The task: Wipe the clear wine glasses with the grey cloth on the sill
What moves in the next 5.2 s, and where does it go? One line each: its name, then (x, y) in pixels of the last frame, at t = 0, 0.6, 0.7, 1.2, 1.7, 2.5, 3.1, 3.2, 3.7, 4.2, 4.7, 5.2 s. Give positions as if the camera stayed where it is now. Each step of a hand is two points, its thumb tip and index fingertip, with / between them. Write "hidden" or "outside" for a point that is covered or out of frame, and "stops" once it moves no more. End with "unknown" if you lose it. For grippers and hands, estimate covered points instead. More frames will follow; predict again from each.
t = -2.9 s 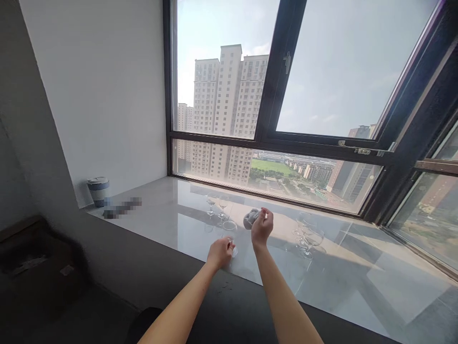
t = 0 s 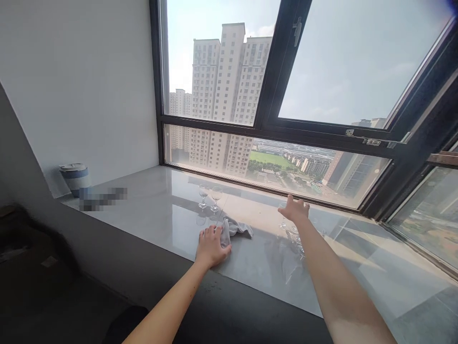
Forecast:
clear wine glass: (203, 196) (203, 196) (203, 196) (203, 196) (203, 196) (203, 196) (204, 192) (203, 193) (211, 218) (217, 221) stops
left hand: (229, 245)/(224, 228) (229, 244)/(223, 229) (229, 244)/(223, 229) (229, 244)/(223, 229) (223, 242)/(226, 236) (205, 211)/(204, 204) (206, 207)/(207, 204) (207, 209)/(206, 207) (217, 243)/(215, 235) (216, 243)/(219, 243) (210, 235)/(211, 242) (213, 238)/(212, 239)
right hand: (280, 209)/(288, 199) (281, 207)/(289, 201) (281, 207)/(290, 201) (273, 199)/(275, 194) (229, 233)/(227, 222) (234, 232)/(235, 221) stops

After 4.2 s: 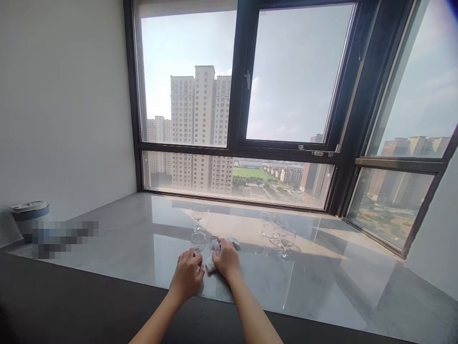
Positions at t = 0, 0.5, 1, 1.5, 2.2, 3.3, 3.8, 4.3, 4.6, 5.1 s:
grey cloth: (216, 253) (213, 254) (209, 254) (206, 249) (154, 247) (165, 238) (156, 235) (170, 238) (166, 236) (148, 251)
clear wine glass: (198, 241) (194, 243) (196, 242) (195, 243) (192, 250) hidden hidden hidden hidden hidden
left hand: (200, 265)/(203, 265) (193, 258)/(195, 266) (197, 261)/(196, 263) (195, 261)/(195, 264) (194, 262)/(195, 265) (188, 258)/(191, 260) (187, 258)/(192, 261) (189, 261)/(194, 265) stops
right hand: (217, 252)/(217, 242) (216, 252)/(218, 243) (215, 250)/(220, 241) (221, 251)/(221, 236) (189, 239)/(187, 222) (185, 235)/(191, 222) (178, 239)/(180, 225) (183, 233)/(188, 221) (180, 237)/(182, 224) (182, 239)/(183, 224)

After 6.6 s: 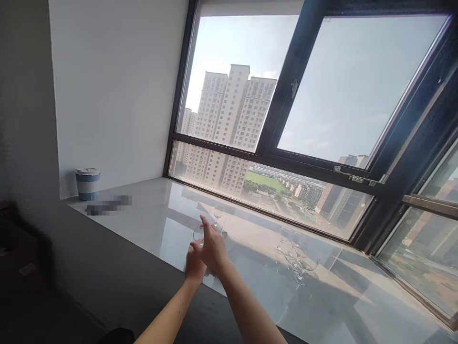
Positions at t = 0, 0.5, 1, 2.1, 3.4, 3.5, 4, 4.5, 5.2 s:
grey cloth: (218, 237) (218, 237) (218, 237) (218, 237) (265, 255) (269, 254) (283, 250) (281, 254) (265, 261)
clear wine glass: (200, 237) (257, 227) (289, 253) (287, 252) (287, 252) (287, 252) hidden hidden hidden
clear wine glass: (217, 216) (217, 216) (217, 216) (217, 216) (217, 216) (217, 216) (220, 211) (220, 224) (220, 241)
left hand: (206, 247)/(209, 240) (209, 245)/(203, 237) (208, 246)/(205, 239) (206, 249)/(212, 248) (216, 250)/(216, 244) (219, 243)/(217, 238) (226, 225)/(222, 223) (222, 245)/(221, 241) (219, 260)/(219, 264)
right hand: (194, 242)/(202, 216) (249, 218)/(259, 206) (278, 241)/(286, 228) (242, 240)/(242, 227) (241, 261)/(241, 242) (242, 261)/(242, 242) (242, 261)/(243, 242) (242, 260)/(244, 243) (242, 260)/(250, 247)

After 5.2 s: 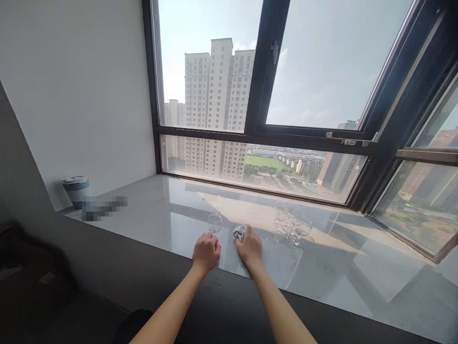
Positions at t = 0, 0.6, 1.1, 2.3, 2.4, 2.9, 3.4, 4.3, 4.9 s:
grey cloth: (240, 233) (239, 231) (236, 232) (212, 220) (212, 219) (213, 216) (212, 217) (210, 221) (210, 226)
right hand: (240, 238)/(246, 226) (241, 239)/(245, 222) (240, 240)/(242, 223) (218, 223)/(211, 207) (217, 223)/(211, 206) (222, 219)/(213, 202) (207, 221)/(210, 202) (212, 218)/(206, 204) (207, 218)/(209, 206)

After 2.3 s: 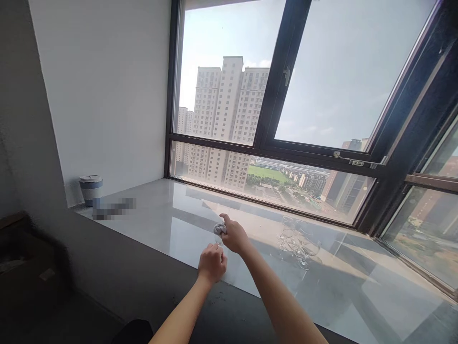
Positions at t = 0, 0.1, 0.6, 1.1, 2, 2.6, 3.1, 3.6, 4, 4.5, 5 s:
grey cloth: (220, 229) (220, 228) (220, 226) (219, 226) (219, 231) (218, 237) (218, 237) (218, 238) (218, 238) (221, 236) (225, 233)
left hand: (220, 253)/(221, 258) (220, 253)/(221, 258) (221, 254)/(222, 258) (221, 254)/(222, 258) (221, 253)/(222, 258) (221, 255)/(223, 257) (222, 255)/(225, 252) (229, 258)/(230, 241) (231, 260)/(229, 248) (230, 258)/(230, 249) (231, 258)/(232, 251)
right hand: (226, 233)/(220, 216) (226, 233)/(220, 215) (232, 230)/(223, 211) (216, 231)/(220, 211) (221, 227)/(215, 213) (216, 228)/(218, 215) (214, 231)/(219, 215) (212, 230)/(218, 215) (218, 227)/(218, 217) (220, 227)/(218, 218) (232, 218)/(231, 211)

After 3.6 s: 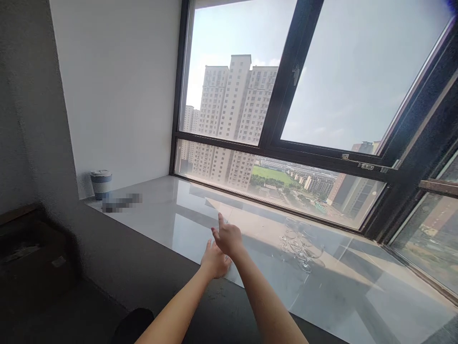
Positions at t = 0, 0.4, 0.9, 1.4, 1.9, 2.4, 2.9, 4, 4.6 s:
grey cloth: (221, 234) (221, 235) (223, 232) (228, 230) (242, 225) (221, 234) (227, 248) (245, 257) (245, 257)
clear wine glass: (223, 240) (223, 241) (224, 240) (226, 238) (213, 227) (199, 228) (198, 231) hidden (216, 235)
left hand: (230, 256)/(232, 239) (232, 257)/(231, 247) (232, 256)/(232, 248) (232, 256)/(234, 249) (228, 247)/(229, 234) (220, 236)/(217, 224) (223, 240)/(217, 224) unknown
right hand: (214, 228)/(221, 213) (220, 225)/(221, 215) (222, 225)/(221, 216) (235, 216)/(234, 210) (256, 217)/(257, 213) (228, 234)/(230, 227) (235, 233)/(243, 226) (212, 242)/(216, 221) (221, 282)/(212, 282)

